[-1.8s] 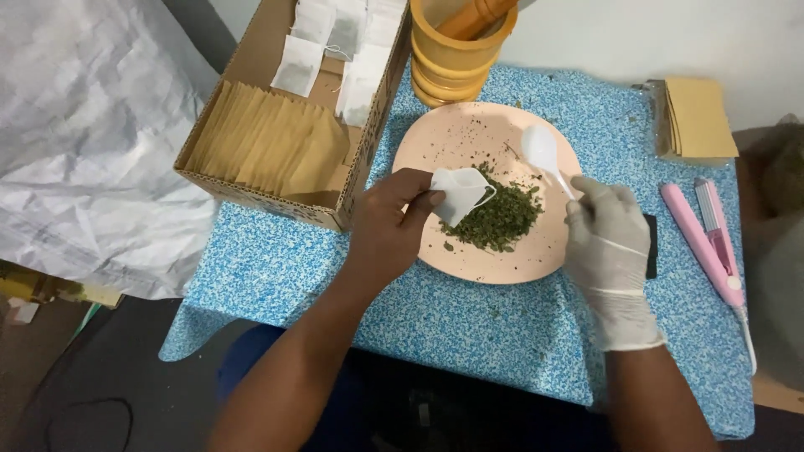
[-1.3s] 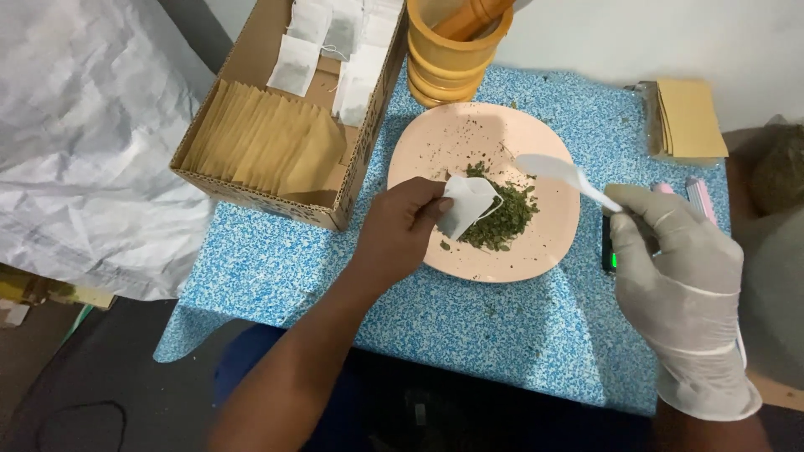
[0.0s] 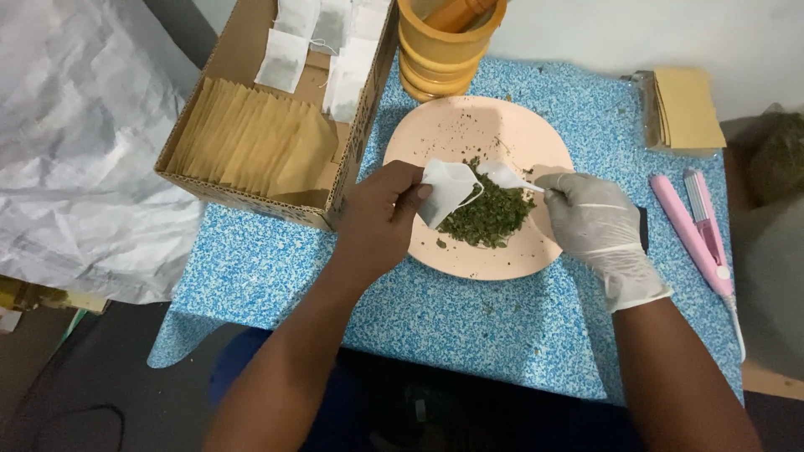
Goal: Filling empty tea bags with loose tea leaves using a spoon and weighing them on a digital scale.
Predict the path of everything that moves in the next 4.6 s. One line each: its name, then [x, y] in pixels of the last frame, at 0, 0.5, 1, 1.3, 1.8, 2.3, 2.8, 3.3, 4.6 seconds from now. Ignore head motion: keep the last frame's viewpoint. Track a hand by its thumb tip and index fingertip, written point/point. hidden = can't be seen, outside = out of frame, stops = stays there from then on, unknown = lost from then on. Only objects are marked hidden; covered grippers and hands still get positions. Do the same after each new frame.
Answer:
white plastic spoon: [514, 181] [522, 175] [518, 173] [513, 175] [533, 163] [510, 173] stops
white drawstring tea bag: [447, 190] [451, 196] [461, 203] [462, 202] [461, 195] [464, 203] [472, 204] [490, 213] [500, 223]
left hand: [419, 181]/[428, 183] [426, 187]/[431, 191] [438, 200]/[440, 206] [437, 198]/[439, 207] [437, 192]/[443, 196] [449, 201]/[449, 196] [452, 205]/[457, 213] [484, 226]/[480, 206] [493, 242]/[490, 217]
right hand: [548, 192]/[540, 185] [559, 191]/[550, 180] [569, 196]/[556, 177] [567, 199]/[556, 180] [568, 188]/[558, 172] [512, 200]/[508, 182] [500, 222]/[501, 202] [512, 224]/[514, 209] [525, 220]/[552, 189]

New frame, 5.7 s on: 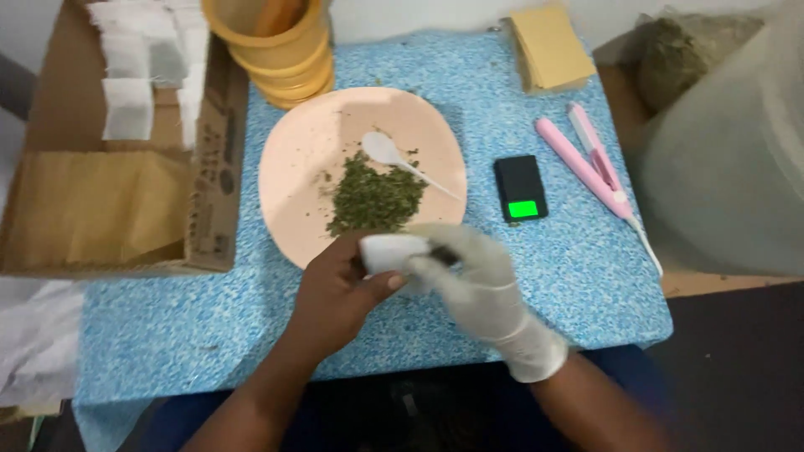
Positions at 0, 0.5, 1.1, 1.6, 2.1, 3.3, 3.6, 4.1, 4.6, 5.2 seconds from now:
white drawstring tea bag: [394, 256] [372, 265] [372, 262] [384, 253] [394, 247] [526, 165] stops
left hand: [400, 275]/[394, 235] [382, 272]/[369, 249] [376, 265]/[368, 244] [382, 255]/[372, 232] [400, 248]/[387, 228] [335, 243]/[314, 201] [336, 243]/[314, 201] [336, 242]/[316, 201] [337, 243]/[319, 201] [339, 244]/[322, 204]
right hand: [414, 262]/[415, 229] [540, 177]/[533, 162] [560, 201]/[544, 175] [488, 231]/[480, 203] [433, 260]/[431, 243] [547, 179]/[562, 157] [541, 176]/[558, 158] [573, 170]/[566, 158] stops

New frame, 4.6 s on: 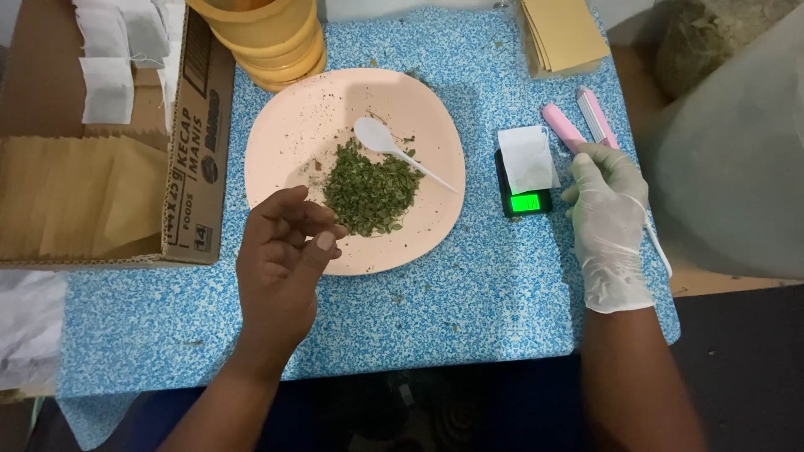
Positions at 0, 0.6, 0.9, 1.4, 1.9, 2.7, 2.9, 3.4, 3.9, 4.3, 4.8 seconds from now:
white drawstring tea bag: [528, 159] [528, 159] [528, 159] [528, 159] [528, 159] [523, 138] [472, 154] [302, 204] [283, 203] stops
left hand: [321, 238]/[302, 193] [323, 239]/[305, 195] [325, 240]/[306, 195] [327, 240]/[309, 197] [326, 239]/[312, 196] [327, 230]/[312, 193] [337, 229]/[326, 191] [277, 204]/[280, 195] [237, 202]/[242, 201] [223, 199]/[244, 202] [228, 201]/[247, 202]
right hand: [581, 161]/[574, 146] [581, 159]/[575, 146] [581, 159]/[575, 146] [579, 161]/[574, 147] [557, 160]/[562, 148] [559, 163]/[563, 137] [505, 177]/[515, 158] [344, 215]/[345, 186] [423, 167]/[430, 155] [429, 159]/[435, 153] [438, 132]/[440, 128]

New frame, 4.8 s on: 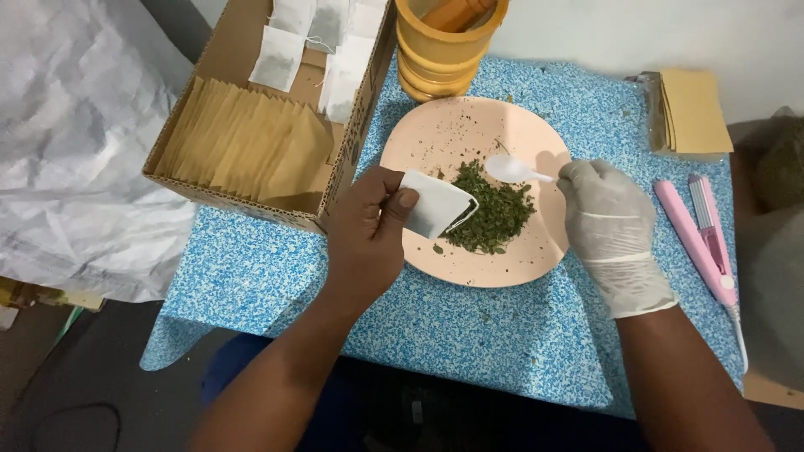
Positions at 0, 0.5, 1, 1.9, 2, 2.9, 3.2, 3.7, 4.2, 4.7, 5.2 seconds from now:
white plastic spoon: [523, 172] [517, 182] [521, 179] [519, 181] [520, 182] [523, 180] [528, 175] [522, 190] [521, 190] stops
white drawstring tea bag: [435, 205] [438, 207] [438, 207] [441, 207] [442, 208] [445, 208] [460, 218] [468, 220] stops
left hand: [407, 190]/[414, 195] [403, 186]/[417, 199] [405, 188]/[417, 198] [405, 188]/[419, 199] [405, 188]/[418, 201] [410, 190]/[423, 202] [434, 203]/[439, 210] [444, 208]/[451, 209] stops
right hand: [564, 179]/[565, 175] [556, 187]/[543, 182] [562, 188]/[552, 184] [562, 189]/[551, 187] [563, 189]/[551, 187] [563, 190]/[553, 186] [571, 190]/[561, 176] [579, 204]/[569, 188] [581, 209]/[569, 192] stops

